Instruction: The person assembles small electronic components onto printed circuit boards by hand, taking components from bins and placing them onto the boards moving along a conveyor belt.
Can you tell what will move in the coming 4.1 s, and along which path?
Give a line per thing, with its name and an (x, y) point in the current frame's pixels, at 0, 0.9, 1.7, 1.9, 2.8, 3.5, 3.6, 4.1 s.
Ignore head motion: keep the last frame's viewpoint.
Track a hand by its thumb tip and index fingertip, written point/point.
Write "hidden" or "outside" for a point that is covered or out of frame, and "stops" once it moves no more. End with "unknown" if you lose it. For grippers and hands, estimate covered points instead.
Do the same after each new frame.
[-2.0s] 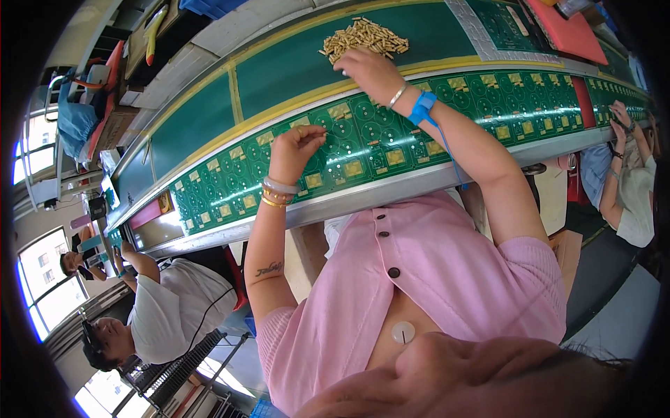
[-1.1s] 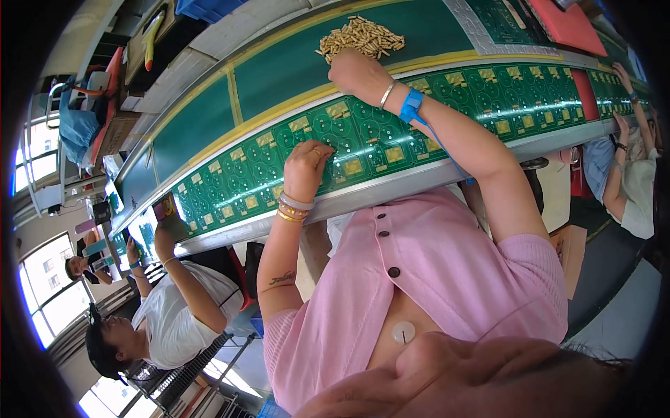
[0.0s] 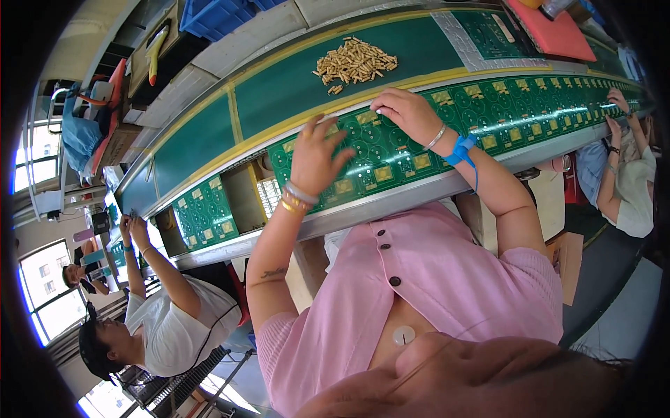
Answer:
left hand: (349, 151)/(339, 128) (331, 109)/(332, 102) (356, 160)/(355, 153) (357, 161)/(355, 155) (350, 141)/(351, 136) (293, 140)/(294, 133) (280, 164)/(282, 158) (303, 168)/(305, 162)
right hand: (381, 111)/(378, 106) (367, 125)/(364, 123) (355, 108)/(352, 103) (359, 107)/(355, 103) (367, 117)/(363, 111) (332, 135)/(331, 131) (332, 137)/(330, 134) (364, 77)/(359, 75)

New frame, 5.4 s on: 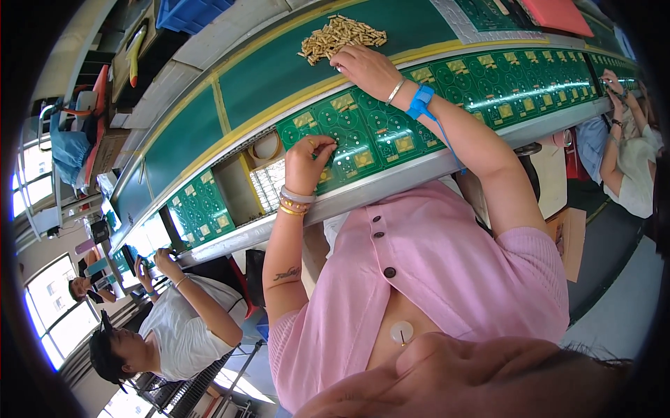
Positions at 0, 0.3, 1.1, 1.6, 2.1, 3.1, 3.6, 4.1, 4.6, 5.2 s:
green circuit board panel: (362, 131) (362, 131) (362, 131) (362, 131) (362, 131) (362, 131) (362, 131) (392, 107) (431, 94) (485, 93)
green circuit board panel: (200, 209) (200, 209) (200, 209) (200, 209) (200, 209) (200, 209) (196, 204) (226, 188) (301, 148) (333, 143)
left hand: (334, 148)/(332, 142) (336, 147)/(335, 143) (337, 75)/(343, 68) (285, 118)/(286, 108) (290, 150)/(289, 142) (302, 164)/(302, 159) (233, 182)/(215, 173) (234, 195)/(215, 193) (310, 183)/(283, 160) (318, 64)/(313, 58)
right hand: (342, 70)/(339, 64) (346, 72)/(339, 68) (346, 122)/(343, 118) (309, 120)/(306, 116) (307, 124)/(306, 120) (347, 71)/(345, 68) (312, 126)/(310, 122) (302, 181)/(305, 176) (354, 138)/(354, 145) (378, 97)/(372, 96)

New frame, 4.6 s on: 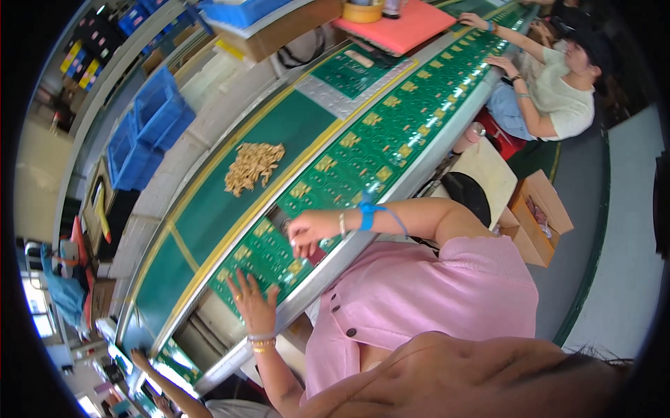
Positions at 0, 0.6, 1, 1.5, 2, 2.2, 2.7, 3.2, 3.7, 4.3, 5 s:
green circuit board panel: (335, 178) (372, 153) stops
green circuit board panel: (259, 263) (274, 254) stops
left hand: (277, 290)/(249, 278) (245, 189)/(240, 185) (239, 215)/(237, 213) (258, 237)/(255, 233) (283, 251)/(280, 245) (285, 251)/(281, 246) (291, 252)/(291, 247) (252, 187)/(250, 183) (229, 246)/(225, 240) (259, 274)/(255, 270) (268, 274)/(268, 270)
right hand: (293, 242)/(296, 247) (297, 200)/(293, 202) (282, 210)/(281, 206) (281, 214)/(279, 211) (273, 179)/(270, 178) (272, 182)/(272, 182) (271, 186)/(266, 184) (262, 233)/(259, 229) (257, 240)/(255, 236) (264, 196)/(255, 195) (271, 196)/(267, 194)

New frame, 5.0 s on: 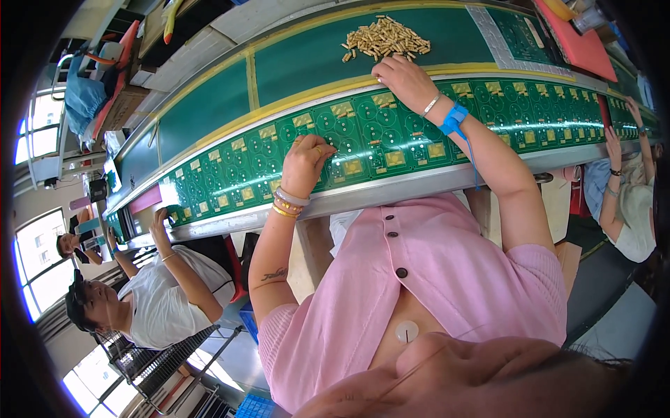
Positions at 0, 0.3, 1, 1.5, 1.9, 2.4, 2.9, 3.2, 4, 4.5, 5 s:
green circuit board panel: (225, 176) (225, 176) (225, 176) (225, 176) (225, 176) (225, 176) (243, 168) (294, 147) (340, 144) stops
left hand: (331, 154)/(333, 150) (339, 69)/(336, 63) (312, 70)/(314, 64) (281, 124)/(280, 118) (288, 152)/(286, 144) (295, 161)/(295, 154) (259, 182)/(235, 166) (290, 185)/(259, 156) (356, 58)/(345, 51) (314, 102)/(315, 96) (324, 127)/(324, 121)
right hand: (383, 82)/(381, 77) (349, 121)/(344, 116) (305, 123)/(305, 119) (306, 123)/(305, 119) (312, 123)/(304, 120) (349, 78)/(348, 77) (410, 112)/(407, 106) (412, 128)/(409, 121) (381, 105)/(380, 98) (362, 106)/(362, 102) (359, 109)/(356, 107)

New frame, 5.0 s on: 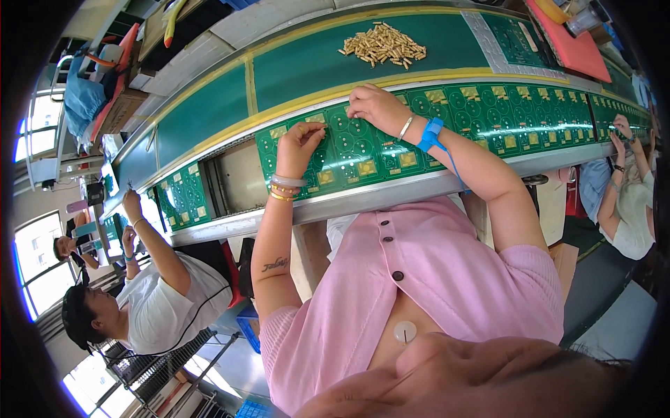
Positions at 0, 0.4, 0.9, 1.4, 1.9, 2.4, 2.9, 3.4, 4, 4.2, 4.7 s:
left hand: (322, 133)/(322, 127) (341, 149)/(338, 143) (341, 150)/(336, 145) (342, 144)/(346, 137) (339, 76)/(340, 70) (267, 160)/(268, 154) (290, 162)/(290, 156) (302, 161)/(299, 156) (306, 165)/(309, 159) (307, 170)/(310, 163) (341, 57)/(339, 53)
right hand: (356, 115)/(353, 113) (365, 64)/(369, 60) (369, 74)/(366, 71) (382, 94)/(380, 89) (327, 124)/(325, 120) (317, 124)/(317, 119) (361, 64)/(352, 62) (358, 74)/(353, 72) (359, 85)/(354, 82) (371, 107)/(368, 101) (361, 166)/(355, 162)

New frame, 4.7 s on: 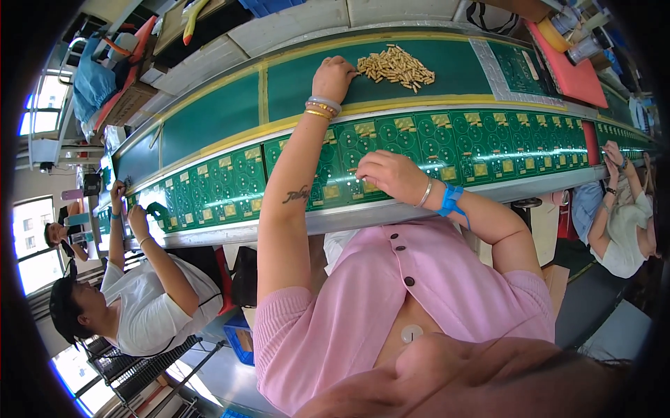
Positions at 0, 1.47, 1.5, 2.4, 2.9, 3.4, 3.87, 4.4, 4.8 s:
green circuit board panel: (348, 164) (348, 164) (348, 164) (348, 164) (389, 149) (447, 141) (492, 147) stops
green circuit board panel: (215, 190) (215, 190) (215, 190) (215, 190) (215, 190) (215, 190) (241, 179) (342, 160) (362, 154)
left hand: (355, 73)/(353, 70) (276, 178)/(274, 173) (276, 178)/(274, 173) (279, 182)/(281, 178) (313, 176)/(313, 172) (349, 160)/(357, 145) (244, 185)/(223, 179) (328, 191)/(296, 163) (363, 112)/(359, 102)
right hand: (368, 181)/(362, 177) (339, 182)/(330, 178) (343, 181)/(334, 178) (343, 184)/(336, 183) (333, 234)/(322, 219) (371, 216)/(361, 194) (449, 76)/(447, 66) (401, 71)/(405, 67) (408, 72)/(407, 69)

